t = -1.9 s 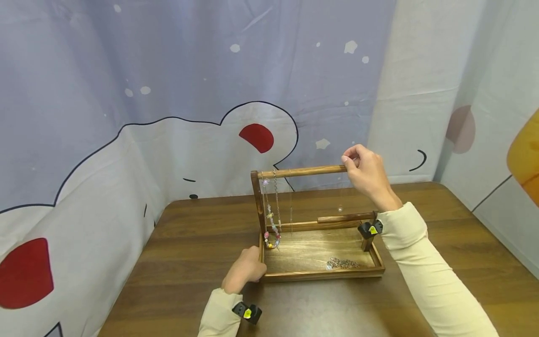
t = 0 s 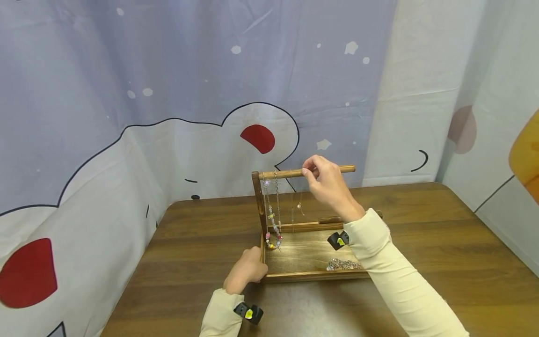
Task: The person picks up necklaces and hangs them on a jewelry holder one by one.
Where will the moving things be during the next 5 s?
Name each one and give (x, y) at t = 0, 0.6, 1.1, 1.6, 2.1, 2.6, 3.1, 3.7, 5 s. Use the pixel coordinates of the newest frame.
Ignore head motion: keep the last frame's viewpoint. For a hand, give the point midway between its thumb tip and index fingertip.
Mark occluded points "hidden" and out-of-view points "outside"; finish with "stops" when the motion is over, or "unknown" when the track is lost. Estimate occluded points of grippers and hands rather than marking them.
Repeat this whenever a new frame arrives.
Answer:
right hand: (301, 171) (299, 175) (301, 179) (313, 199) (319, 242) (333, 253) (339, 258) (336, 254) (333, 249)

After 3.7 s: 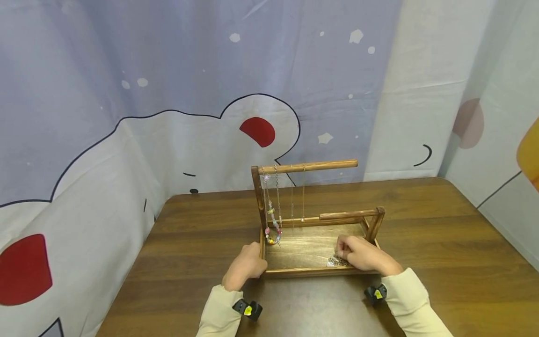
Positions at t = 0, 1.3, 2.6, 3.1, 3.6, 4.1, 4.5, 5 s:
silver chain necklace with round pendant: (338, 260) (339, 259) (339, 256) (337, 252) (330, 244) (323, 238) (319, 231) (317, 223)
right hand: (337, 251) (333, 246) (326, 238) (326, 230) (321, 212) (315, 197) (310, 188) (308, 175)

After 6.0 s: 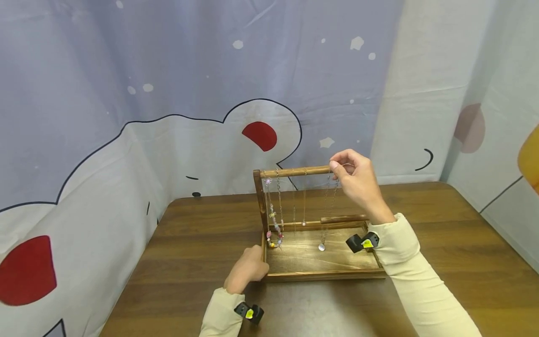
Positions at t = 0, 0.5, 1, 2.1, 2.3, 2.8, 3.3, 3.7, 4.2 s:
silver chain necklace with round pendant: (328, 208) (342, 203) (355, 198) (348, 198) (341, 198) (327, 202) (318, 204) stops
right hand: (327, 163) (341, 158) (357, 154) (345, 155) (338, 158) (320, 163) (311, 167) (313, 171) (322, 180)

